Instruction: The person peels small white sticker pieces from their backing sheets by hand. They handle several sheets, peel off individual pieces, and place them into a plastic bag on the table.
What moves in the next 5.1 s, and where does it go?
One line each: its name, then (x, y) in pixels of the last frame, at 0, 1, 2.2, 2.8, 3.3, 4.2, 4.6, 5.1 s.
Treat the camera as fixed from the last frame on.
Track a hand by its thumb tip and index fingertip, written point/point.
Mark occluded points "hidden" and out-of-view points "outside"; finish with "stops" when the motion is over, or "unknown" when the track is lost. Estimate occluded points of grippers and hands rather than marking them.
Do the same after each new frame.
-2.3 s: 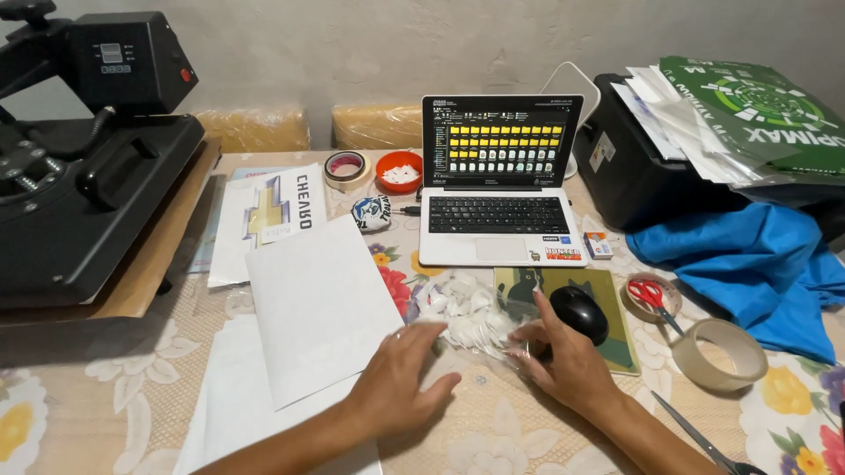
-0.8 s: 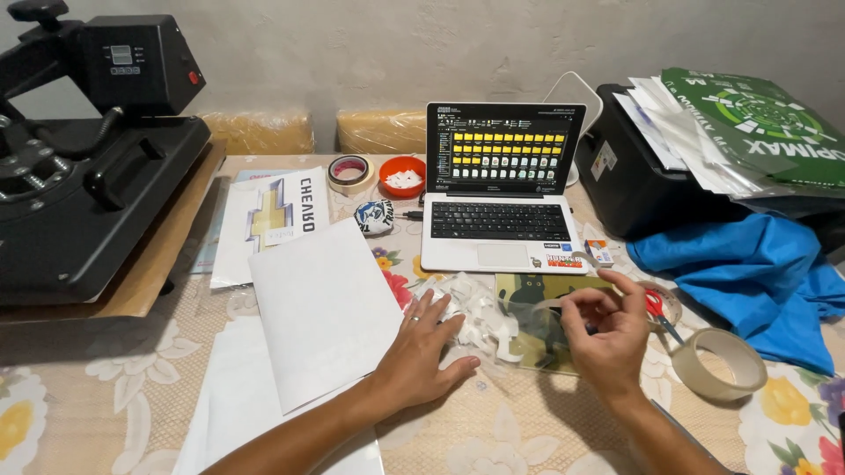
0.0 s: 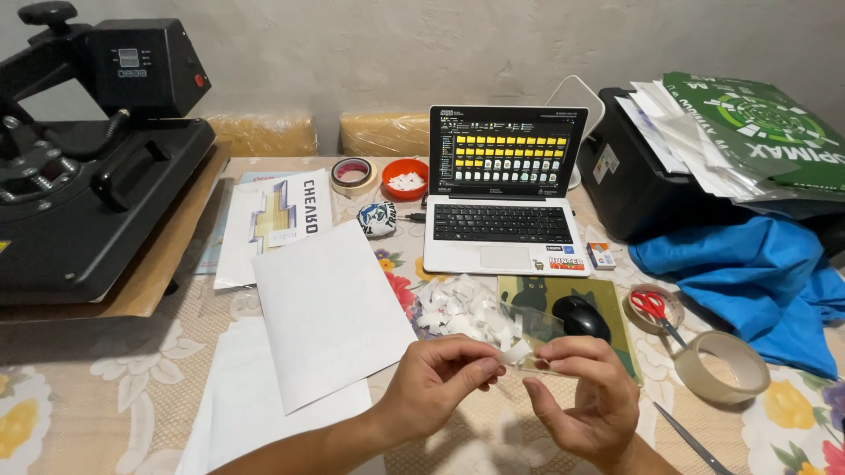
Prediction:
small white sticker strip: (519, 354) (509, 370) stops
left hand: (496, 366)/(505, 360) (499, 374)/(512, 375) (501, 376)/(514, 372) (499, 376)/(511, 375) (500, 379)/(509, 379) (488, 376)/(493, 376) (504, 383)/(509, 380) (503, 382)/(501, 388)
right hand: (528, 381)/(555, 365) (516, 380)/(549, 350) (515, 378)/(553, 351) (514, 382)/(556, 357) (515, 383)/(559, 360) (521, 377)/(568, 360) (518, 383)/(565, 361) (513, 389)/(561, 363)

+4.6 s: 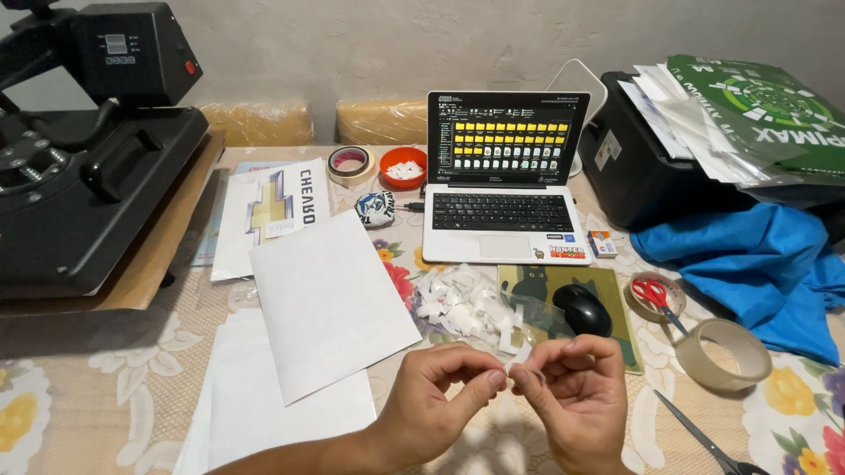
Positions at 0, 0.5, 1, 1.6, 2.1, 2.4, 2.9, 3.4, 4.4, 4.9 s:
small white sticker strip: (516, 360) (512, 365) (513, 367) (517, 368) (515, 365) (516, 361) (516, 363) (508, 375) (511, 377) (520, 373)
left hand: (503, 378)/(508, 375) (502, 377)/(501, 383) (508, 388)/(508, 385) (501, 378)/(498, 386) (495, 374)/(492, 380) (495, 377)/(493, 384) (492, 379)/(489, 384) (499, 403)/(491, 384) (512, 389)/(511, 396) (506, 381)/(508, 390)
right hand: (517, 377)/(566, 355) (513, 384)/(561, 357) (517, 386)/(568, 361) (512, 386)/(574, 361) (509, 387)/(537, 359) (510, 384)/(515, 372) (513, 377)/(556, 384) (526, 373)/(562, 381) (522, 372)/(509, 393) (543, 367)/(508, 373)

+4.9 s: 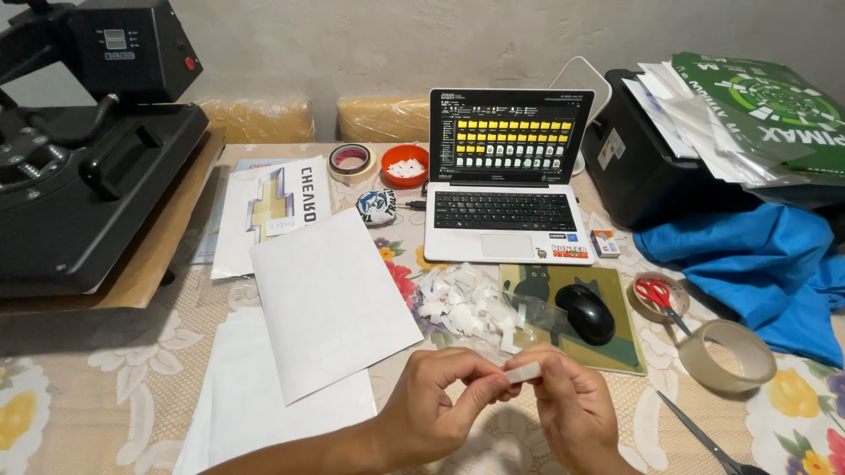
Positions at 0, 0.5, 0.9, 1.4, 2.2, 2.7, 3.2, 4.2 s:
left hand: (509, 381)/(511, 390) (516, 388)/(520, 395) (509, 383)/(509, 395) (511, 389)/(513, 397) (505, 386)/(506, 396) (501, 384)/(504, 393) (506, 378)/(508, 370) (381, 148)/(390, 149)
right hand: (546, 367)/(510, 373) (537, 367)/(512, 385) (527, 396)/(513, 373) (526, 377)/(517, 391) (561, 351)/(535, 391) (544, 358)/(529, 377) (542, 356)/(531, 377) (519, 364)/(532, 373)

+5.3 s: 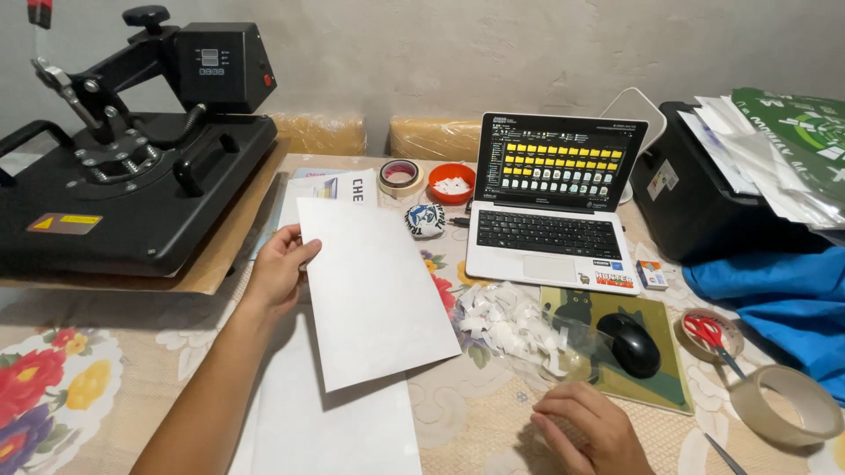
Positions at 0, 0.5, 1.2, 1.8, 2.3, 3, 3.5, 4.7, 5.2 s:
white paper sheet: (374, 290) (442, 262) (532, 216) (466, 265) (457, 272) (478, 285) (472, 279) (469, 290) (455, 283)
left hand: (319, 244)/(317, 231) (364, 211)/(366, 187) (311, 299)/(437, 222) (510, 356)/(508, 382) (499, 350)/(492, 316) (505, 348)/(498, 322) (506, 357)/(492, 324) (509, 361)/(504, 333) (502, 366)/(484, 332)
right hand: (536, 419)/(537, 412) (525, 312)/(548, 268) (587, 290)/(594, 289) (520, 348)/(521, 359) (523, 366)/(525, 353) (528, 358)/(529, 365) (526, 367)/(539, 370) (531, 363)/(537, 370) (528, 371)/(535, 368)

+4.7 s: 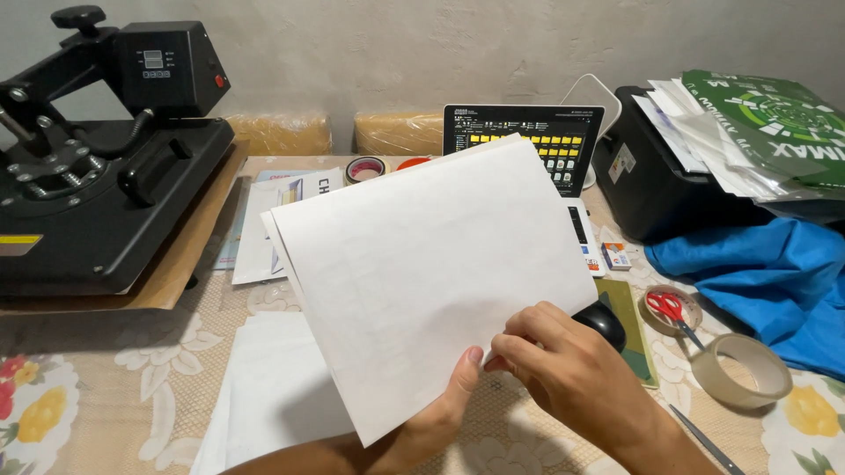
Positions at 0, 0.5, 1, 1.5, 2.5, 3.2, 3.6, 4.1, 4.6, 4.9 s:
white paper sheet: (430, 280) (416, 274) (424, 274) (415, 268) (424, 273) (463, 289) (470, 286) (480, 297) stops
left hand: (475, 348)/(469, 320) (469, 353)/(451, 321) (474, 342)/(461, 325) (464, 339)/(454, 328) (470, 344)/(453, 320) (482, 357)/(489, 335) (474, 345)/(480, 333) (486, 358)/(497, 350) (480, 353)/(484, 329) (490, 361)/(498, 335)
right hand: (497, 348)/(503, 355) (493, 356)/(500, 352) (492, 353)/(491, 347) (487, 356)/(489, 356) (495, 359)/(491, 350) (505, 357)/(517, 374) (504, 366)/(498, 354) (510, 374)/(520, 376) (509, 370)/(512, 366) (515, 372)/(522, 379)

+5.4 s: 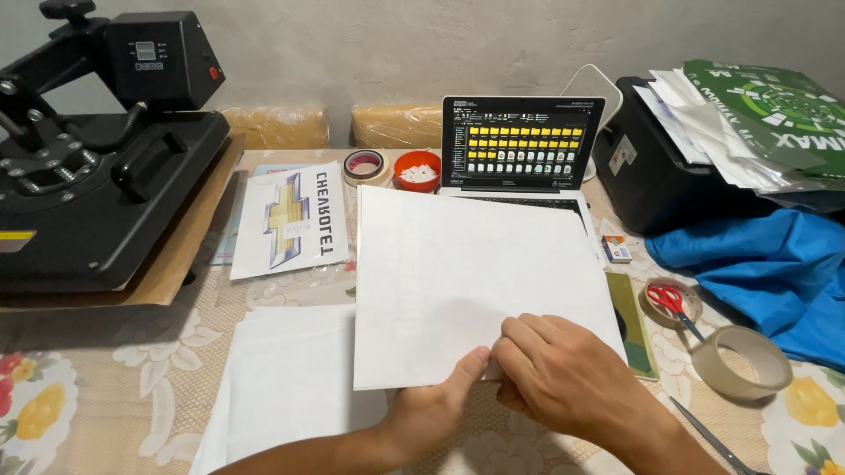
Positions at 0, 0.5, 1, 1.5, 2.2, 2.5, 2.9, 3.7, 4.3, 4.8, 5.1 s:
white paper sheet: (477, 288) (456, 276) (455, 277) (427, 274) (444, 285) (473, 286) (479, 285) (308, 240) (333, 267) stops
small white sticker strip: hidden hidden hidden (479, 335) (476, 334) hidden hidden hidden (536, 278) (517, 284) (519, 283)
left hand: (480, 347)/(485, 341) (472, 342)/(468, 308) (469, 336)/(465, 309) (452, 317)/(450, 302) (445, 315)/(449, 332) (453, 324)/(460, 359) (447, 324)/(462, 366) (296, 257)/(302, 254) (307, 300)/(311, 307) (350, 342)/(344, 342) (393, 365)/(386, 371)
right hand: (505, 366)/(517, 370) (507, 357)/(505, 349) (497, 351)/(505, 350) (477, 349)/(486, 339) (474, 356)/(482, 343) (485, 363)/(492, 351) (493, 363)/(494, 354) (551, 350)/(555, 324) (523, 363)/(547, 291) (521, 356)/(531, 293) (521, 353)/(534, 292)

